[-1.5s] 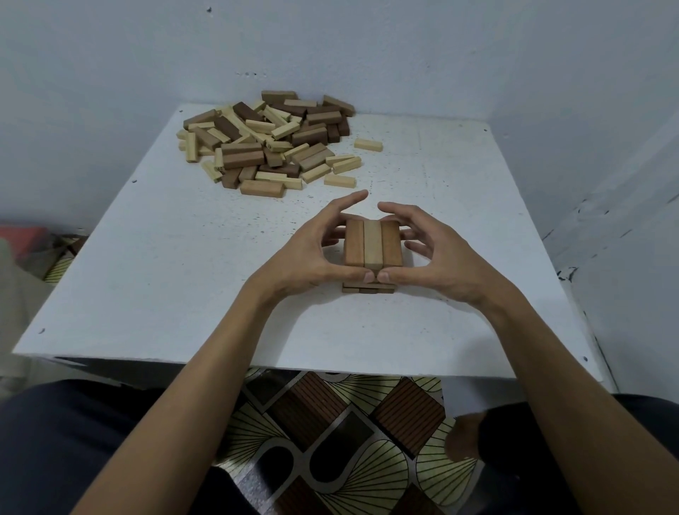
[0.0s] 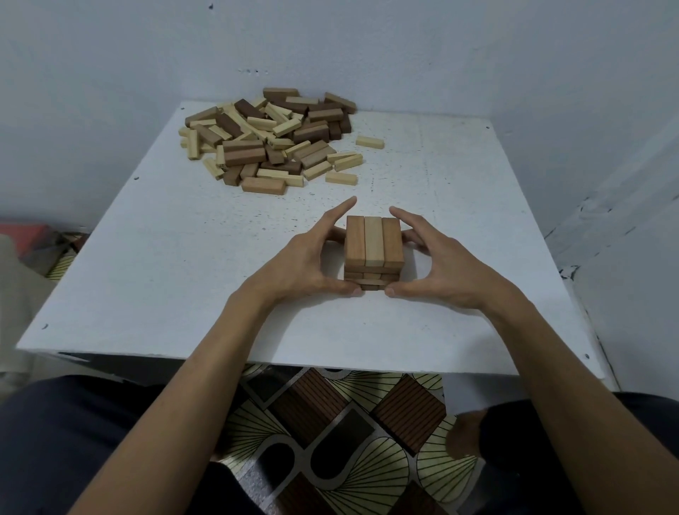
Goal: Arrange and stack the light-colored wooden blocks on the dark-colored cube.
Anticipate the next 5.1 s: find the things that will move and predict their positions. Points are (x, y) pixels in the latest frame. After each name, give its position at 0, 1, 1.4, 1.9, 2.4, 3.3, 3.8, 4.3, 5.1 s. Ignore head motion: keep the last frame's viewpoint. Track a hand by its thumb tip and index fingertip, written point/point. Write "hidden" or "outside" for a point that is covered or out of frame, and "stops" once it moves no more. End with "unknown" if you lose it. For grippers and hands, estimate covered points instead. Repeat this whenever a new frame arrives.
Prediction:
left hand: (359, 290)/(353, 199) (367, 291)/(354, 194) (367, 290)/(353, 194) (369, 289)/(354, 192) (369, 289)/(356, 192) (341, 222)/(375, 221) (345, 218)/(398, 230) (377, 279)/(343, 186) (364, 280)/(342, 191)
right hand: (387, 294)/(390, 209) (383, 291)/(388, 210) (382, 289)/(387, 208) (382, 290)/(386, 208) (381, 291)/(384, 210) (412, 223)/(391, 211) (407, 228)/(392, 214) (386, 276)/(411, 194) (387, 280)/(401, 201)

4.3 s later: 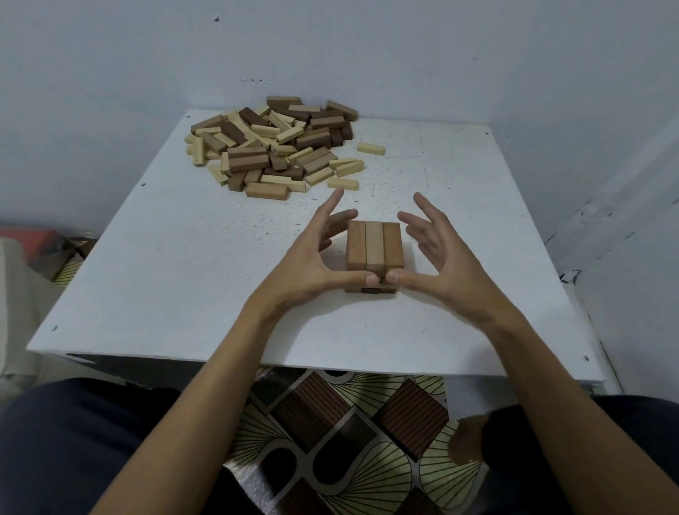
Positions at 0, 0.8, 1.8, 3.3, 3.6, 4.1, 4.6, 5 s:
tan wooden block: (278, 161) (278, 161) hidden (232, 146) (219, 210) (232, 266) stops
dark brown wooden block: hidden hidden hidden (316, 134) (251, 198) (241, 283) (247, 279) (247, 280)
light brown wooden block: (328, 122) (328, 122) (328, 122) (317, 147) (263, 215) (255, 296) stops
left hand: (378, 282)/(345, 191) (365, 283)/(344, 196) (278, 157)/(282, 148) (252, 171)/(255, 154) (218, 220)/(224, 207) (213, 277)/(224, 270) (233, 307)/(234, 266) (230, 311)/(230, 261)
right hand: (387, 279)/(411, 198) (388, 283)/(401, 205) (340, 124)/(332, 115) (321, 154)/(307, 134) (269, 222)/(248, 202) (260, 301)/(247, 282) (259, 301)/(237, 265) (250, 305)/(250, 254)

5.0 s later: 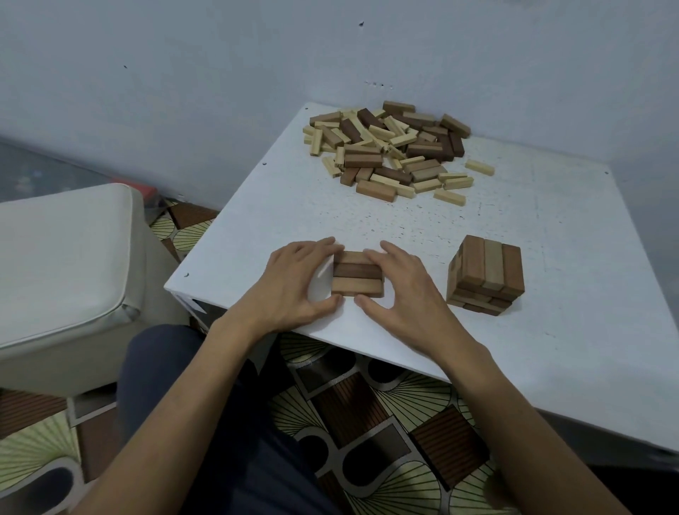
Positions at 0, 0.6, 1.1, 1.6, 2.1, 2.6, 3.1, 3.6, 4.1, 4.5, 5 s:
tan wooden block: (356, 258) (355, 258) (357, 258) (357, 258) (357, 257) (354, 255) (462, 225) (503, 238) stops
dark brown wooden block: (358, 271) (355, 271) (357, 271) (357, 270) (357, 270) (354, 268) (459, 241) (498, 252) stops
light brown wooden block: (358, 287) (355, 285) (356, 285) (356, 286) (357, 286) (352, 285) (456, 261) (496, 269) stops
left hand: (342, 296)/(341, 250) (341, 292)/(329, 244) (342, 292)/(329, 243) (343, 293)/(328, 242) (343, 296)/(335, 234) (338, 294)/(336, 216) (438, 268)/(446, 171) (489, 275)/(487, 190) (488, 280)/(490, 197) (468, 237)/(459, 214) (477, 240)/(464, 217)
right hand: (357, 295)/(363, 247) (357, 296)/(382, 244) (354, 294)/(390, 244) (354, 294)/(389, 246) (362, 296)/(372, 231) (361, 295)/(370, 225) (469, 278)/(488, 188) (510, 285)/(528, 203) (505, 287)/(525, 210) (542, 251)/(534, 231) (540, 261)/(530, 234)

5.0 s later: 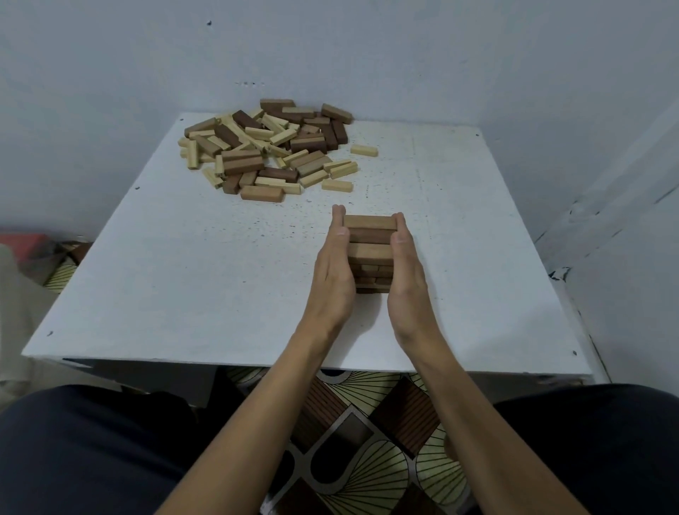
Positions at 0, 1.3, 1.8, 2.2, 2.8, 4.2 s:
left hand: (341, 227)/(337, 205) (335, 229)/(362, 224) (358, 251)/(324, 201) (353, 297)/(333, 204) (355, 290)/(334, 201) (360, 288)/(341, 200)
right hand: (397, 235)/(397, 209) (396, 234)/(383, 224) (395, 258)/(426, 206) (382, 305)/(395, 213) (380, 296)/(396, 211) (381, 291)/(396, 204)

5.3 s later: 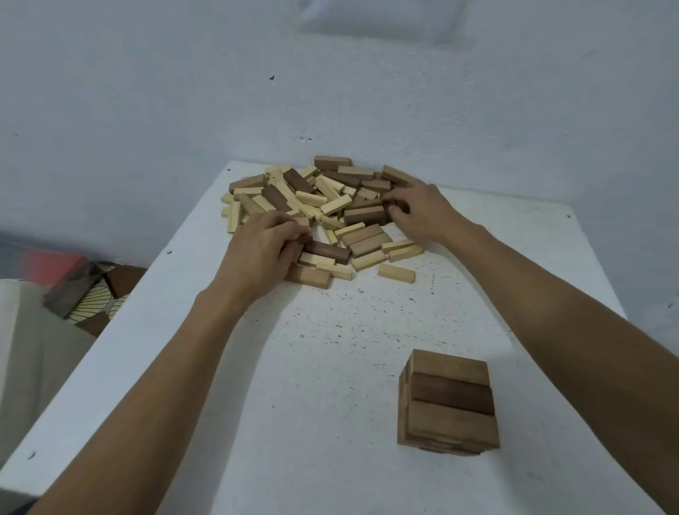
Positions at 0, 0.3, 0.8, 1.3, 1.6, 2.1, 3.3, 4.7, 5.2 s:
medium brown wooden block: (296, 248) (296, 243) (291, 245) (225, 348) (226, 416) (233, 444) (236, 438) (230, 444) (224, 433)
dark reddish-brown wooden block: (403, 208) (399, 202) (424, 198) (252, 407) (229, 459) (238, 466) (236, 460) (230, 467) (230, 455)
dark brown wooden block: (393, 211) (390, 205) (407, 201) (255, 432) (238, 483) (241, 483) (240, 481) (235, 488) (239, 474)
left hand: (291, 241)/(302, 230) (290, 243)/(302, 230) (288, 240)/(300, 232) (239, 339)/(245, 318) (236, 395)/(238, 392) (248, 470)/(252, 396) (227, 478)/(222, 377) (227, 481)/(223, 356) (243, 480)/(229, 356)
right hand: (388, 211)/(378, 202) (389, 217)/(386, 205) (420, 216)/(416, 192) (302, 397)/(275, 367) (275, 454)/(255, 416) (282, 451)/(258, 399) (251, 473)/(303, 370) (270, 461)/(277, 361) (281, 434)/(272, 363)

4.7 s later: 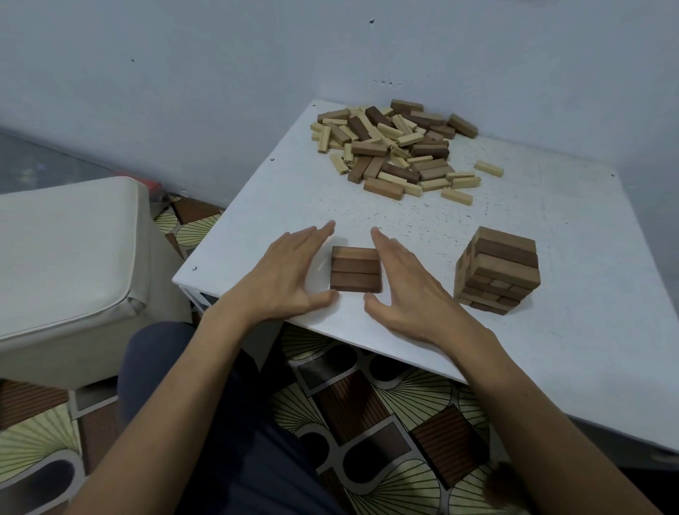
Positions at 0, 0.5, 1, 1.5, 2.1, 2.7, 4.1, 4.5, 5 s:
medium brown wooden block: (355, 254) (348, 251) (338, 259) (338, 270) (337, 273) (419, 237) (494, 240) stops
dark reddish-brown wooden block: (355, 267) (352, 264) (352, 265) (354, 271) (353, 274) (441, 242) (514, 246) stops
dark brown wooden block: (355, 282) (356, 279) (364, 282) (371, 274) (370, 275) (465, 247) (535, 251) stops
left hand: (340, 290)/(331, 222) (348, 295)/(334, 225) (339, 291)/(343, 222) (346, 294)/(357, 230) (349, 300)/(353, 222) (435, 277)/(450, 162) (522, 270)/(520, 187) (514, 219)/(501, 181) (478, 225)/(502, 210)
right hand: (363, 293)/(374, 227) (369, 281)/(367, 231) (361, 303)/(358, 260) (363, 294)/(359, 244) (356, 297)/(354, 241) (447, 275)/(455, 188) (519, 273)/(526, 203) (560, 234)/(558, 204) (573, 242)/(542, 222)

